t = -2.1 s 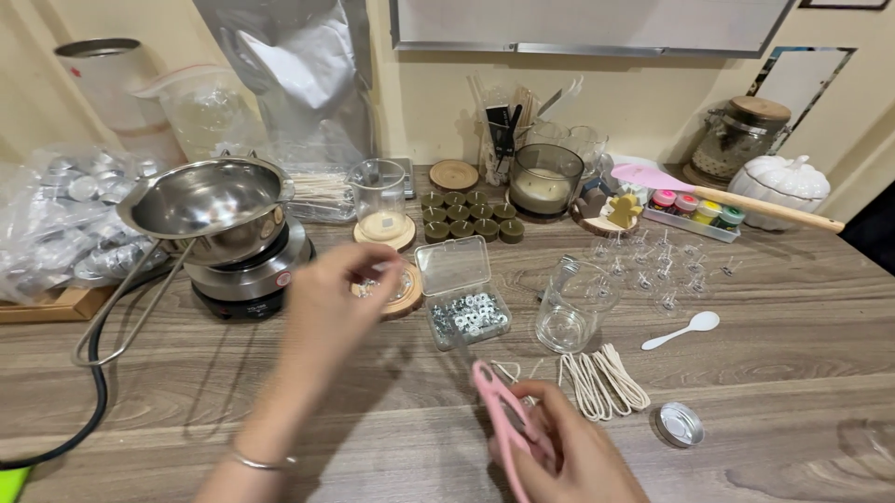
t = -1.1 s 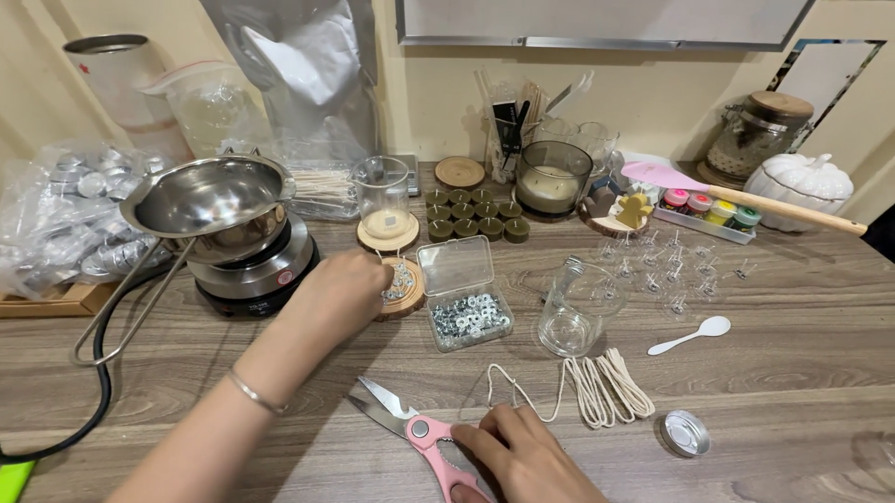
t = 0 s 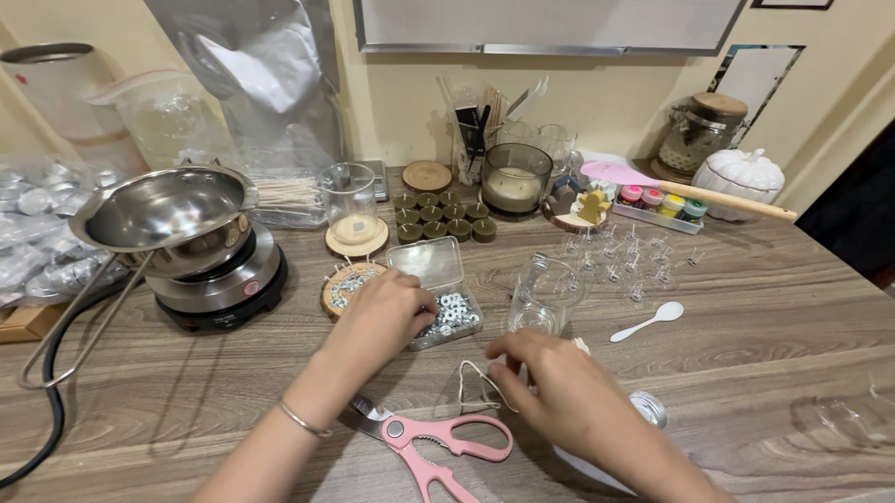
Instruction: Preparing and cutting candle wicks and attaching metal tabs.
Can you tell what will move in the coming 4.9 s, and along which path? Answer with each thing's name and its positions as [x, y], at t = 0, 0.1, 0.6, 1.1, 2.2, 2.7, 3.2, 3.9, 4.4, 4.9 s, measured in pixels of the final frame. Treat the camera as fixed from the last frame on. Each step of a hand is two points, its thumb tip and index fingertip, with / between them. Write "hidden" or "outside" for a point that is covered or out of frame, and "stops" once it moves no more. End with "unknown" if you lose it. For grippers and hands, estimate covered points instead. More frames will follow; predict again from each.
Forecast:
bundle of white wick cord: [475, 384] [475, 384] [475, 384] [475, 384] [479, 380] [456, 378] [572, 366] stops
left hand: [428, 323]/[428, 312] [430, 320]/[429, 309] [428, 293]/[423, 294] [437, 295]/[444, 284] [421, 312]/[429, 299] [423, 318]/[428, 307] [412, 305]/[417, 296] [339, 261]/[334, 261] [416, 317]/[419, 307] [420, 310]/[420, 300]
right hand: [496, 368]/[494, 351] [494, 373]/[493, 357] [456, 365]/[459, 348] [445, 364]/[443, 346] [465, 330]/[464, 317] [445, 362]/[445, 347] [435, 381]/[437, 365] [451, 396]/[459, 382] [456, 393]/[456, 379] [527, 344]/[524, 330]

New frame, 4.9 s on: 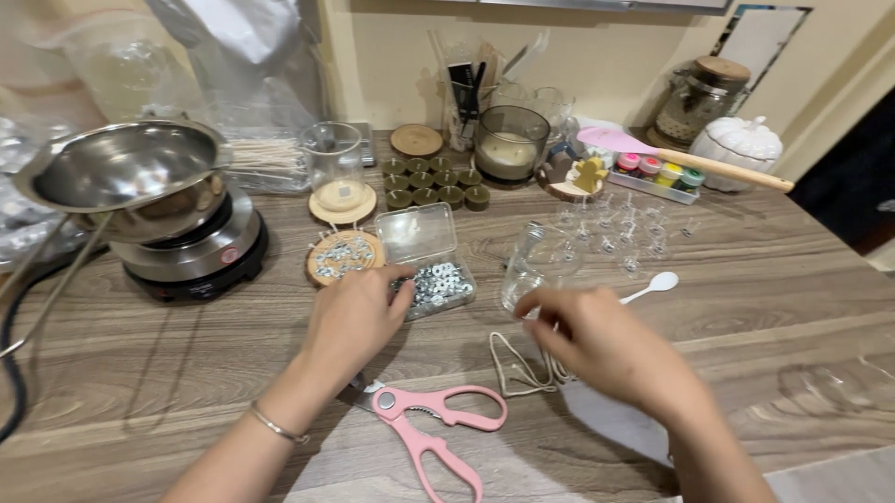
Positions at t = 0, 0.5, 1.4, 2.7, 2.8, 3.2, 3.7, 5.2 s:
bundle of white wick cord: [531, 369] [499, 342] [507, 357] [486, 315] [480, 311] [484, 311] [492, 341] [464, 325]
left hand: [410, 285]/[409, 274] [415, 291]/[410, 281] [421, 295]/[416, 285] [429, 267]/[440, 264] [427, 265]/[441, 266] [428, 268]/[442, 270] [428, 269]/[438, 266] [442, 281]/[444, 264]
right hand: [523, 320]/[519, 306] [476, 307]/[475, 296] [456, 282]/[451, 268] [452, 273]/[456, 263] [450, 273]/[455, 264] [449, 275]/[453, 265] [450, 278]/[452, 265] [454, 271]/[453, 264]

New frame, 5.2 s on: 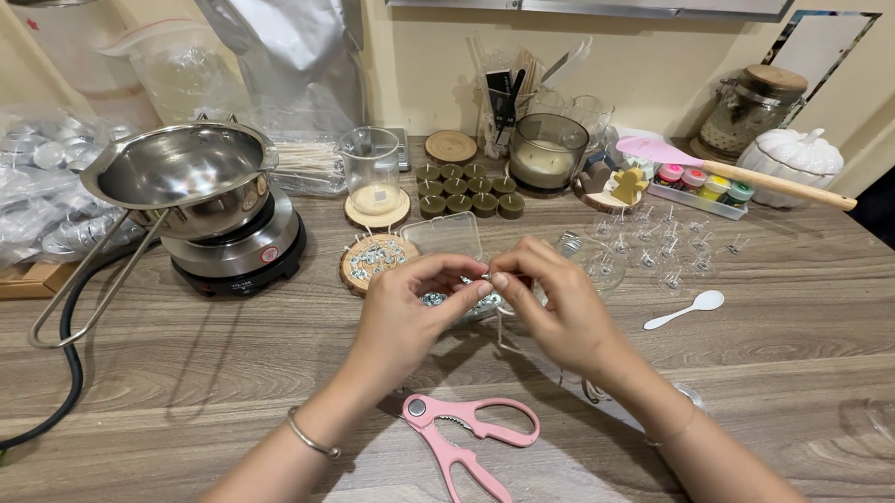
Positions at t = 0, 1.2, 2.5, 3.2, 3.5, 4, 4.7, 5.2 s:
pink-handled scissors: [439, 418] [439, 418] [439, 418] [439, 418] [439, 418] [439, 418] [595, 449] [544, 380]
bundle of white wick cord: [503, 335] [502, 343] [504, 351] [510, 354] [510, 353] [510, 354] [537, 373] [574, 369]
metal wick tab with wick piece: [487, 277] [485, 276] [476, 279] [480, 273] [481, 274] [480, 279] [462, 276] [468, 270]
left hand: [483, 289]/[484, 272] [480, 288]/[482, 275] [467, 282]/[462, 273] [468, 281]/[465, 269] [468, 282]/[464, 268] [471, 286]/[474, 269] stops
right hand: [495, 279]/[493, 271] [491, 276]/[495, 273] [483, 289]/[488, 271] [491, 287]/[485, 261] [490, 285]/[489, 265] [488, 298]/[488, 250] [658, 491]/[631, 405] [560, 407]/[516, 412]

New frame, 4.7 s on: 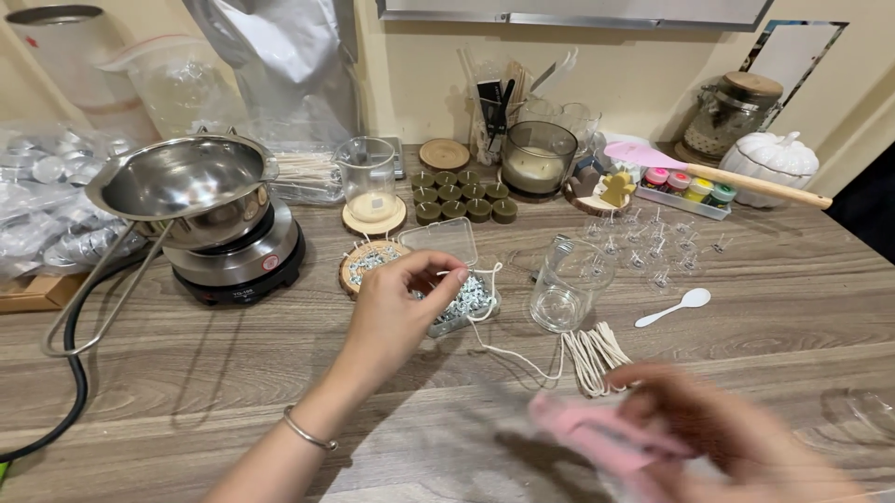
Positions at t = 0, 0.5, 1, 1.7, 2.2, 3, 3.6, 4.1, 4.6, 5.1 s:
pink-handled scissors: [587, 430] [538, 367] [518, 355] [509, 346] [519, 347] [427, 422] [439, 427] stops
bundle of white wick cord: [531, 363] [566, 358] [562, 362] [562, 354] [528, 375] stops
metal wick tab with wick piece: [459, 272] [464, 266] [468, 278] [466, 281] [462, 277] [359, 247] hidden hidden hidden hidden
left hand: [462, 276]/[463, 273] [466, 275]/[467, 269] [471, 283]/[472, 279] [471, 285]/[471, 281] [468, 282]/[471, 277] [342, 276]/[335, 277] [362, 244]/[350, 227] [426, 303]/[391, 169] [311, 271]/[353, 282] [326, 308]/[380, 236]
right hand: [646, 467]/[620, 390] [553, 392]/[513, 401] [531, 369]/[494, 380] [496, 375]/[492, 358] [523, 386]/[495, 367] [457, 461]/[449, 398] [518, 327]/[517, 307] [559, 261]/[500, 170] [504, 269]/[498, 274] [535, 285]/[522, 311]

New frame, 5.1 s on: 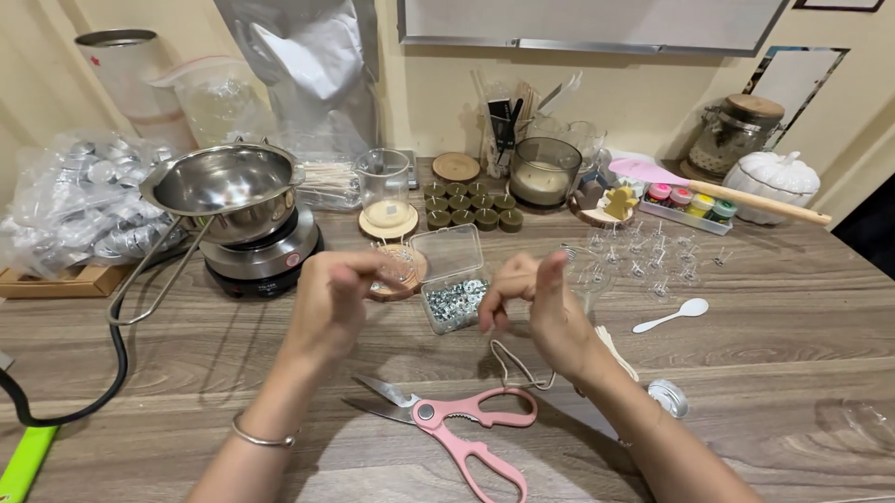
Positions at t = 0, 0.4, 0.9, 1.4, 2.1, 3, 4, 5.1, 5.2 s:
bundle of white wick cord: [531, 374] [531, 374] [531, 374] [531, 374] [531, 374] [534, 332] [558, 329] [551, 329] [550, 324]
small metal wick tab: hidden hidden hidden hidden hidden [496, 288] [522, 322] [478, 272] [490, 277]
left hand: [351, 289]/[399, 234] [451, 311]/[364, 191] [418, 295]/[388, 196] [441, 303]/[432, 291] [463, 305]/[460, 293] [496, 287]/[494, 283] [519, 329]/[511, 324] [475, 277]/[474, 271] [480, 277]/[489, 276]
right hand: [538, 285]/[524, 304] [484, 291]/[529, 231] [520, 263]/[516, 243] [487, 312]/[487, 306] [519, 310]/[493, 297] [507, 307]/[504, 301] [552, 269]/[542, 272] [522, 293]/[523, 294] [525, 288]/[528, 283]

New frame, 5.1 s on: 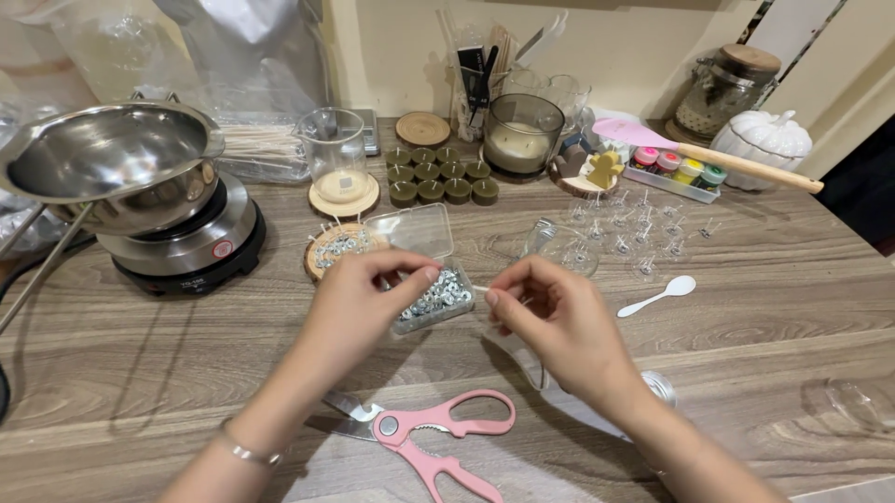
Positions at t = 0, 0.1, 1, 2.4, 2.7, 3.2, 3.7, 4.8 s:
bundle of white wick cord: [524, 349] [524, 346] [470, 298] [484, 347] [486, 336] [481, 339] [490, 346] [536, 369]
small metal wick tab: [435, 271] [449, 280] [463, 290] [468, 289] [462, 286] [464, 292] [464, 295] [433, 279]
left hand: [431, 279]/[431, 269] [435, 282]/[448, 277] [446, 294]/[466, 293] [456, 303]/[468, 278] [452, 299]/[461, 277] [456, 306]/[465, 280] [458, 306]/[457, 271] [429, 287]/[436, 284]
right hand: [489, 300]/[490, 299] [492, 295]/[496, 287] [481, 308]/[481, 291] [484, 299]/[480, 289] [482, 304]/[482, 273] [481, 302]/[472, 294] [476, 302]/[470, 287] [472, 490]/[451, 424]

